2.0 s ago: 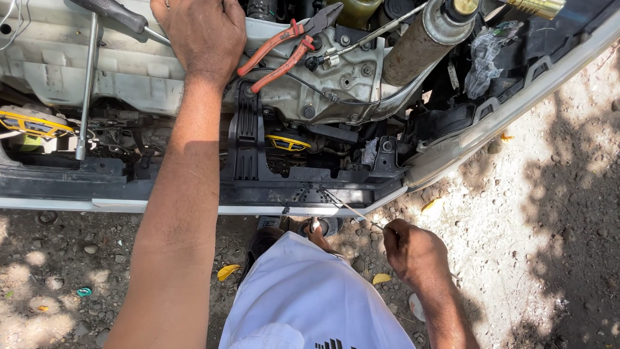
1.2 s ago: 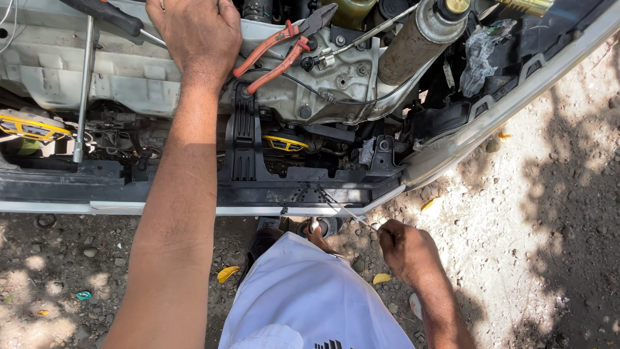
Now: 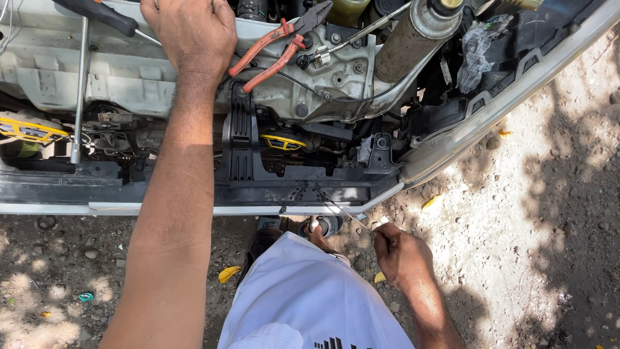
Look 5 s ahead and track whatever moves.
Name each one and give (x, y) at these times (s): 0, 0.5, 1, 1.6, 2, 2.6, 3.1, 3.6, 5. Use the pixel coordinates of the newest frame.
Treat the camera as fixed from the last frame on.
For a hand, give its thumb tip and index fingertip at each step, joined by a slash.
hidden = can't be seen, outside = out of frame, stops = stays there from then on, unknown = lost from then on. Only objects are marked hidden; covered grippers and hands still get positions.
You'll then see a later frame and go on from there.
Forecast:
thin metal rod: (365, 227) (365, 224) (366, 223) (372, 219) stops
right hand: (377, 235)/(374, 236) (376, 234)/(374, 233) (378, 232)/(376, 230) (384, 226)/(384, 225) (382, 227)/(383, 224) (385, 223)/(385, 219) (387, 227)/(385, 224) (384, 224)/(383, 221) (385, 220)/(386, 218)

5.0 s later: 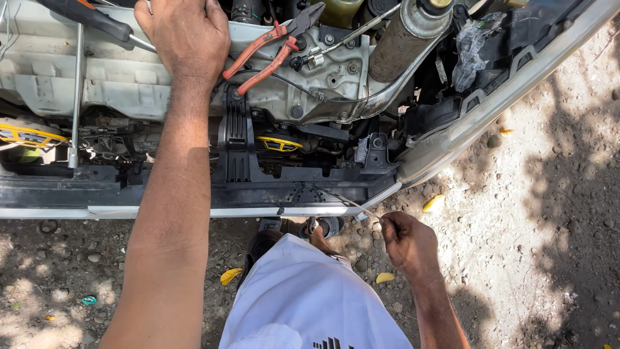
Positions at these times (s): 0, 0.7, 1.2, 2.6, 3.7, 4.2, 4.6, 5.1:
thin metal rod: (374, 216) (373, 216) (376, 212) (372, 215) (371, 219) (373, 217) (372, 218) (353, 230)
left hand: (207, 7)/(207, 4) (208, 9)/(204, 2) (208, 8)/(204, 1) (206, 5)/outside (209, 4)/outside (209, 5)/outside (210, 3)/outside outside/(211, 4)
right hand: (384, 220)/(385, 218) (382, 223)/(383, 218) (385, 218)/(386, 215) (382, 222)/(383, 216) (380, 226)/(381, 219) (382, 226)/(382, 220) (382, 225)/(382, 223) (360, 239)/(359, 240)

